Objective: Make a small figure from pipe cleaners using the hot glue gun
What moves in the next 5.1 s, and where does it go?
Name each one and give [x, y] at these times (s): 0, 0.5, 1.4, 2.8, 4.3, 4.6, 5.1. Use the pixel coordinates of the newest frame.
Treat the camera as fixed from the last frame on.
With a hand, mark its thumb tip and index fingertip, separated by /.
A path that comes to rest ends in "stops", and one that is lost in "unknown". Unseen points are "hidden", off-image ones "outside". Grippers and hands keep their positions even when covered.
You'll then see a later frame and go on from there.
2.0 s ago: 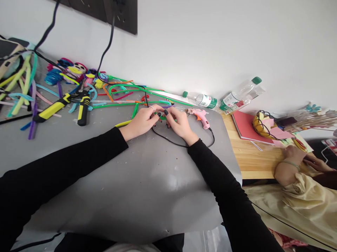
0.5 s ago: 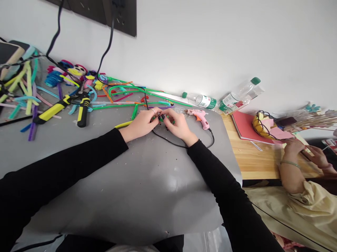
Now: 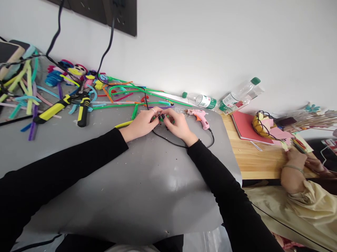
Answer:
left hand: [158, 119]/[163, 115] [156, 117]/[163, 111] [158, 119]/[162, 117] [158, 115]/[164, 111] [155, 112]/[160, 108] [156, 113]/[161, 109] [155, 114]/[163, 110]
right hand: [166, 119]/[160, 116] [166, 118]/[160, 114] [166, 120]/[161, 118] [164, 115]/[161, 114] [159, 122]/[158, 118] [163, 119]/[159, 118] [163, 119]/[160, 120]

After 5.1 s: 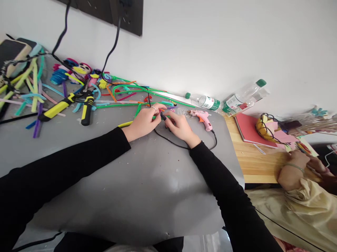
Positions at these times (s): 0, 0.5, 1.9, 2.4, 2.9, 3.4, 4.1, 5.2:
right hand: [165, 119]/[163, 120] [165, 120]/[167, 125] stops

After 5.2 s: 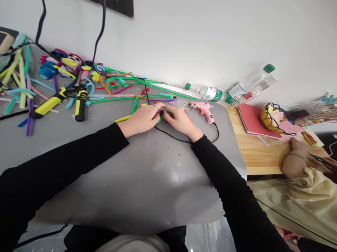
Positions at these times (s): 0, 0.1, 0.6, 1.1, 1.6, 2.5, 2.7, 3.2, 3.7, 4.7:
left hand: [157, 114]/[164, 109] [157, 114]/[164, 109] [158, 114]/[164, 109] [158, 114]/[164, 109] [159, 114]/[164, 109] [158, 114]/[165, 110] [158, 114]/[164, 109] [161, 120]/[166, 110] [160, 115]/[167, 104] [160, 112]/[167, 103]
right hand: [165, 113]/[168, 118] [165, 113]/[168, 117] [165, 113]/[166, 118] [165, 114]/[166, 118] [165, 114]/[168, 118] [165, 114]/[167, 118] [165, 114]/[167, 118] [165, 113]/[168, 118] [166, 109]/[165, 113] [166, 107]/[168, 115]

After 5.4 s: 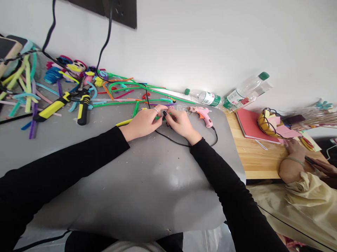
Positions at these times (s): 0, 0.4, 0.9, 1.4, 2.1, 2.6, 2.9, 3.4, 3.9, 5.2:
left hand: [160, 119]/[167, 110] [160, 120]/[166, 113] [160, 117]/[166, 110] [160, 117]/[166, 110] [161, 121]/[164, 116] [161, 121]/[164, 116] [160, 121]/[164, 115] [160, 121]/[165, 115] [160, 121]/[164, 115] [160, 121]/[163, 117]

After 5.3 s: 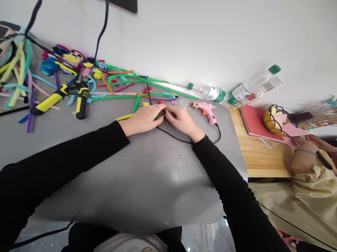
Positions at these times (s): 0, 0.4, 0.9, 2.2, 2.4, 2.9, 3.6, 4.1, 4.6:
left hand: [162, 116]/[164, 113] [162, 115]/[167, 109] [159, 108]/[166, 102] [161, 111]/[167, 106] [162, 110]/[168, 106] [161, 111]/[168, 106] [159, 113]/[165, 111] [159, 113]/[165, 111] [158, 106]/[166, 102]
right hand: [166, 112]/[169, 118] [166, 112]/[169, 118] [165, 111]/[164, 114] [166, 109]/[169, 118] [166, 109]/[170, 118] [165, 108]/[167, 116] [164, 112]/[167, 119] [165, 113]/[168, 119] [164, 114]/[162, 113]

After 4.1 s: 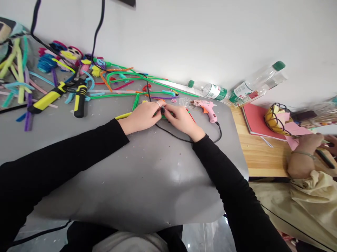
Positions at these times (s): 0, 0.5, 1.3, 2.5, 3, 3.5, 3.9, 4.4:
small bent green pipe cleaner piece: [163, 115] [162, 109] [165, 106] [166, 105] [167, 103] [167, 101] [167, 106] [167, 112]
left hand: [159, 112]/[165, 109] [158, 105]/[166, 100] [159, 104]/[164, 99] [162, 105]/[166, 99] [163, 108]/[167, 100] [160, 104]/[165, 98] [164, 109]/[167, 100] [165, 113]/[167, 103]
right hand: [165, 111]/[169, 118] [164, 112]/[162, 112] [168, 108]/[167, 111] [170, 106]/[167, 109] [173, 100]/[172, 101] [171, 100]/[171, 102] [170, 103]/[170, 105] [169, 107]/[167, 106]

